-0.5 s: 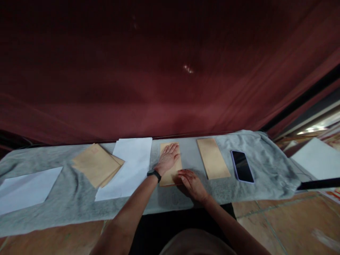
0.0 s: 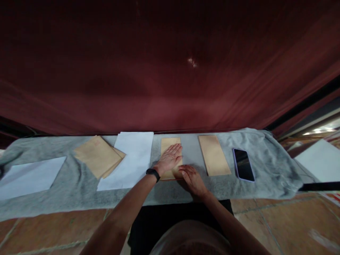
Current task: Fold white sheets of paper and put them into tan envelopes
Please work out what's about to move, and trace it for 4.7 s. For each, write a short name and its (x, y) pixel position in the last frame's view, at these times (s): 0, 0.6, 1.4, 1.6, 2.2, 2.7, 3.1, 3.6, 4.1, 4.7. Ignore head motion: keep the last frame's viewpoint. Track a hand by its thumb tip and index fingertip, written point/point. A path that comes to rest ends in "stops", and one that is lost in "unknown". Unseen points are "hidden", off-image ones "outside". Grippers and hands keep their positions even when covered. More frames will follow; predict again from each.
left hand: (180, 157)/(181, 148) (180, 174)/(183, 164) (176, 178)/(180, 170) (176, 178)/(180, 171) (174, 186)/(178, 175) (174, 184)/(174, 169) (181, 158)/(180, 148) (182, 159)/(183, 151) (181, 183)/(182, 169) (176, 196)/(176, 177)
right hand: (182, 173)/(177, 171) (185, 172)/(179, 173) (182, 176)/(178, 176) (182, 178)/(177, 175) (180, 189)/(178, 176) (181, 189)/(179, 176) stops

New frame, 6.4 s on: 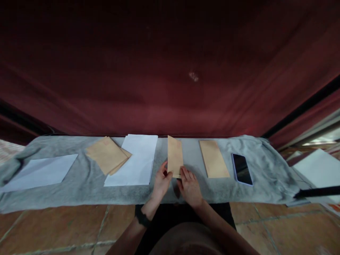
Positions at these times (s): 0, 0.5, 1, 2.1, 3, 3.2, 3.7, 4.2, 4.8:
tan envelope: (175, 157) (187, 157) (182, 160) (182, 161) (182, 161) (182, 161) (182, 162) (194, 157) (215, 157)
left hand: (171, 171)/(168, 161) (185, 172)/(180, 167) (179, 174)/(175, 174) (190, 163)/(192, 154) (185, 193)/(183, 176) (180, 189)/(177, 177) (175, 175)/(174, 173) (189, 173)/(185, 174) (183, 177)/(181, 177)
right hand: (181, 180)/(179, 169) (185, 174)/(180, 178) (186, 183)/(181, 181) (185, 189)/(181, 178) (191, 192)/(184, 182) (192, 191)/(184, 182) (193, 189)/(187, 180) (197, 176)/(194, 183) (216, 169)/(215, 175)

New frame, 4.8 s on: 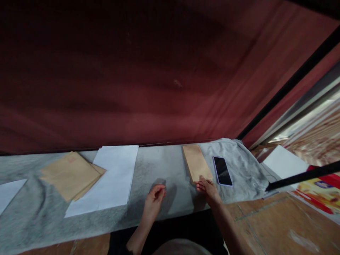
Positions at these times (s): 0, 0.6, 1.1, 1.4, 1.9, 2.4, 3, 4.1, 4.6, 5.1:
white paper sheet with creases: (109, 178) (109, 178) (111, 176) (122, 181) (147, 180) (132, 178) (153, 174) (166, 179) (172, 182) (170, 183)
thin bunch of white paper sheets: hidden hidden hidden hidden hidden hidden (116, 173) (121, 174) (129, 175) (140, 171)
left hand: (166, 190)/(165, 190) (132, 199)/(122, 192) (119, 201)/(120, 198) (138, 200)/(144, 190) (170, 202)/(173, 192) unknown
right hand: (199, 176)/(199, 182) (197, 183)/(196, 187) (188, 189)/(188, 190) (180, 188)/(180, 189) (168, 185)/(168, 186) (152, 184)/(148, 185) (174, 175)/(173, 178) (187, 183)/(185, 183) (193, 186)/(191, 186) (191, 187)/(189, 185)

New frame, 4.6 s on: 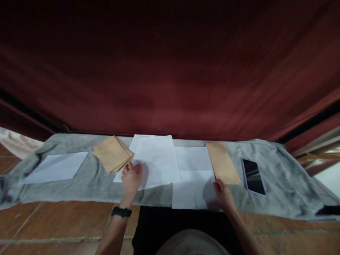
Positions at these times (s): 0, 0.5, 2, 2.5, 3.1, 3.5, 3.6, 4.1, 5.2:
white paper sheet with creases: (193, 175) (191, 175) (187, 172) stops
thin bunch of white paper sheets: (156, 161) (165, 160) (140, 158) stops
left hand: (141, 167)/(133, 163) (150, 161)/(143, 159) (178, 167)/(176, 156) (185, 189)/(185, 175) (180, 199)/(179, 182) (174, 198)/(184, 190) (170, 197)/(182, 189) (187, 178)/(188, 167) (184, 163)/(183, 154)
right hand: (215, 184)/(212, 183) (212, 184)/(210, 182) (191, 166)/(193, 157) (189, 184)/(189, 171) (198, 191)/(202, 176) (196, 191)/(200, 177) (193, 191)/(196, 177) (191, 179)/(189, 169) (191, 157)/(191, 149)

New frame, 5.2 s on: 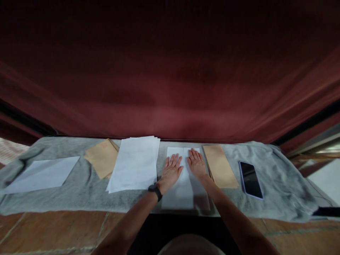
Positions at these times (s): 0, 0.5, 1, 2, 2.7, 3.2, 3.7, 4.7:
white paper sheet with creases: (184, 176) (184, 176) (184, 176) (182, 168) stops
left hand: (181, 167)/(181, 157) (182, 196)/(184, 182) (175, 210)/(181, 196) (168, 161)/(169, 160) (181, 177)/(181, 166) (176, 171)/(174, 161) (175, 171)/(173, 160) (167, 167)/(165, 157)
right hand: (188, 160)/(189, 152) (190, 191)/(187, 180) (199, 211)/(194, 193) (200, 183)/(197, 173) (191, 173)/(190, 164) (185, 169)/(187, 159) (189, 169)/(191, 160) (189, 166)/(194, 157)

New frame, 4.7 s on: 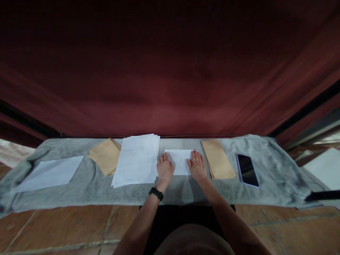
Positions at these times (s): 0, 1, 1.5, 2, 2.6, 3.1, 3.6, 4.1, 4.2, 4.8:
left hand: (168, 162)/(165, 153) (167, 169)/(162, 157) (172, 162)/(165, 154) (176, 170)/(173, 164) (174, 168)/(172, 156) (179, 171)/(178, 160) (176, 170)/(171, 160) (181, 176)/(182, 166) (182, 176)/(183, 167) (183, 179)/(185, 170)
right hand: (189, 160)/(193, 152) (187, 174)/(189, 163) (181, 176)/(179, 164) (197, 164)/(195, 162) (193, 175)/(191, 166) (183, 171)/(183, 161) (191, 169)/(193, 159) (179, 165)/(177, 158) (180, 163)/(178, 156) (185, 174)/(182, 164)

